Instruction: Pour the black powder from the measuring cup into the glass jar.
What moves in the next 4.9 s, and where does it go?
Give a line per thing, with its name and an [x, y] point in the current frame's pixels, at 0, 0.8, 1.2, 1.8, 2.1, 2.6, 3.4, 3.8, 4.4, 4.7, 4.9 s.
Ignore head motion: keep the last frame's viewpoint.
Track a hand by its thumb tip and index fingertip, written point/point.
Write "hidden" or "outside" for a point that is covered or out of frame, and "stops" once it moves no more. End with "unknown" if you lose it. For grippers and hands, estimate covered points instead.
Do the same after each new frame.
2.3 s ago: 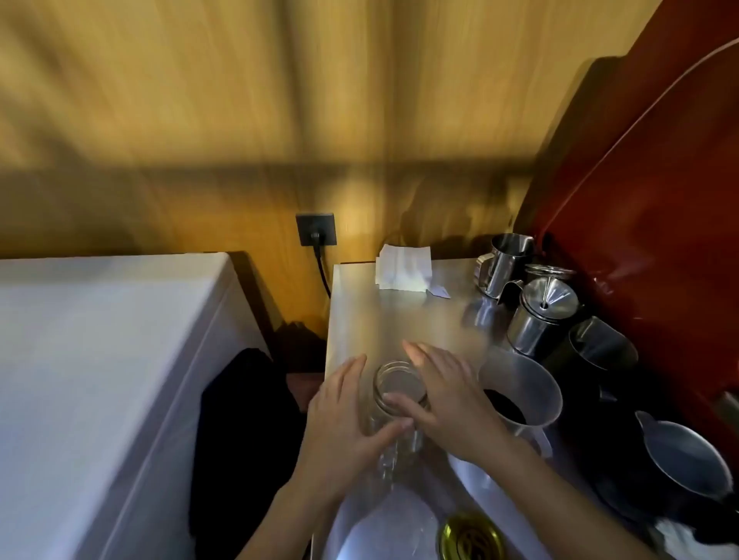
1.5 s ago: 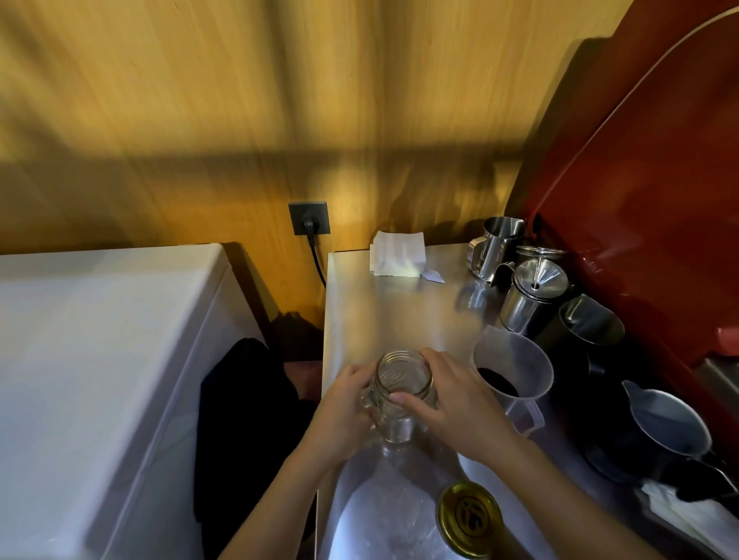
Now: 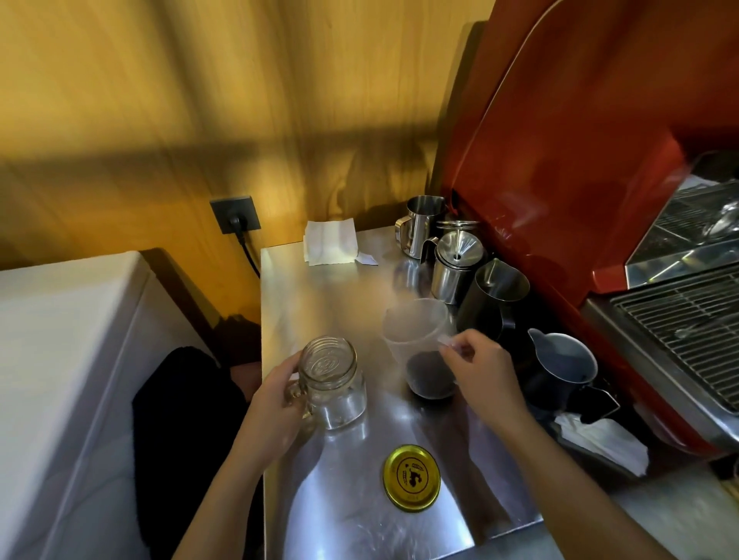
translucent plastic measuring cup: [421, 344] [408, 340] [375, 317] [341, 314] [330, 313] [323, 311] [318, 305] [312, 307] stops
left hand: [305, 396]/[319, 350] [344, 414]/[316, 350] [356, 397]/[322, 343] [357, 394]/[324, 343] [357, 390]/[324, 340] [355, 389]/[322, 338] stops
right hand: [441, 345]/[450, 360] [442, 294]/[450, 317] [386, 268]/[384, 274] [330, 279]/[345, 276] [313, 287]/[333, 279] [304, 294]/[322, 283] [301, 307]/[318, 292] [296, 311]/[313, 296] stops

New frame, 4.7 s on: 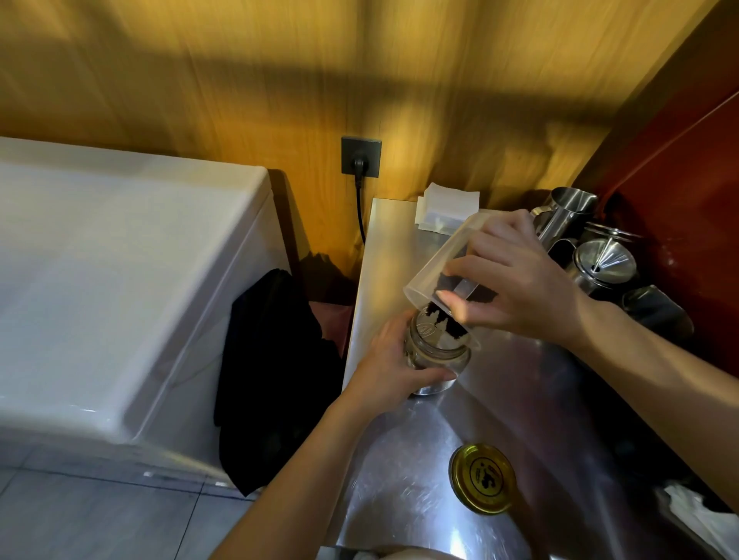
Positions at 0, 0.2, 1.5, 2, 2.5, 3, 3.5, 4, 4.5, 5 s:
right hand: [438, 280]/[454, 268] [442, 279]/[460, 267] [443, 280]/[460, 274] [441, 278]/[462, 271] [442, 282]/[461, 279] [443, 279]/[464, 277] [443, 283]/[464, 279] [444, 283]/[463, 278] [444, 292]/[460, 284] [440, 302]/[460, 295]

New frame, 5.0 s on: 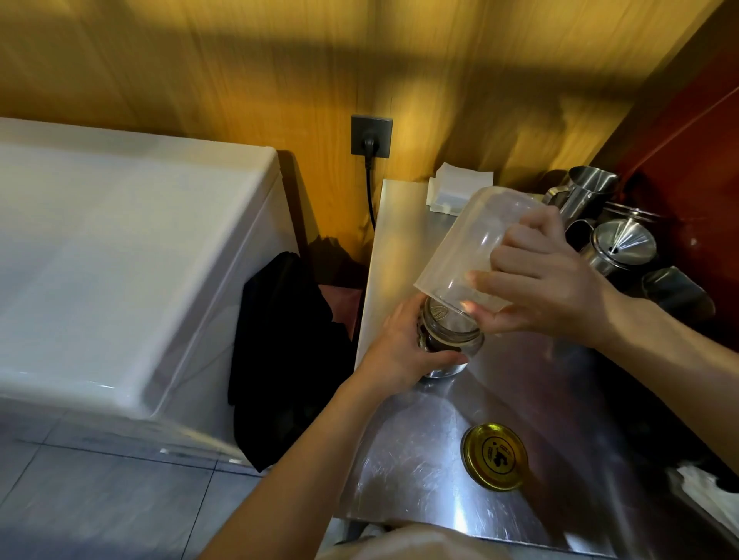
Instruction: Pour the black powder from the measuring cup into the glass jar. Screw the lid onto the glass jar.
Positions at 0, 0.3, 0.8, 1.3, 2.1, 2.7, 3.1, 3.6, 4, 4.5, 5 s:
translucent plastic measuring cup: [482, 252] [485, 247] [494, 254] [541, 289] [541, 333] [564, 326] stops
gold metal jar lid: [495, 457] [495, 457] [495, 457] [495, 457] [495, 457] [498, 456] [500, 448] [482, 324] [452, 311] stops
left hand: [471, 353]/[443, 295] [472, 353]/[444, 295] [467, 357]/[444, 300] [470, 359]/[445, 296] [463, 358]/[437, 294] [461, 359]/[435, 295] [462, 359]/[433, 297] [465, 362]/[440, 299] [461, 359]/[449, 305] [460, 368]/[450, 303] [469, 355]/[445, 302]
right hand: [457, 280]/[478, 273] [461, 281]/[481, 275] [470, 277]/[488, 269] [596, 255]/[596, 289] [590, 336]/[580, 338] [491, 455]/[502, 399] [482, 478]/[490, 415] [456, 350]/[483, 295] [433, 342]/[439, 277] [445, 345]/[423, 288] [421, 336]/[440, 269]

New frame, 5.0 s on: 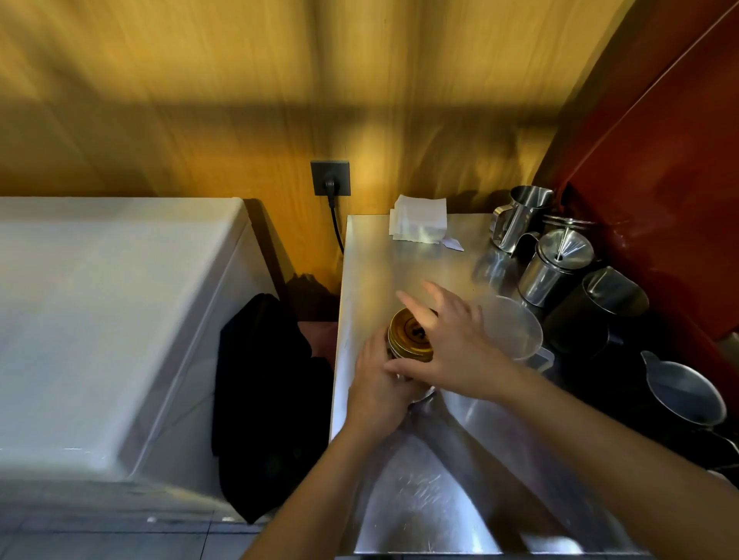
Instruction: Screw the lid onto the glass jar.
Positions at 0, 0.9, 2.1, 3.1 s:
clear glass jar with handle: [412, 364] [416, 377] [417, 378] [417, 385]
gold metal jar lid: [415, 334] [417, 353] stops
left hand: [435, 372]/[408, 324] [425, 393]/[418, 331] [431, 394]/[421, 336] [429, 393]/[411, 350]
right hand: [386, 359]/[398, 294] [411, 375]/[386, 327] [406, 381]/[390, 322] [397, 373]/[412, 341]

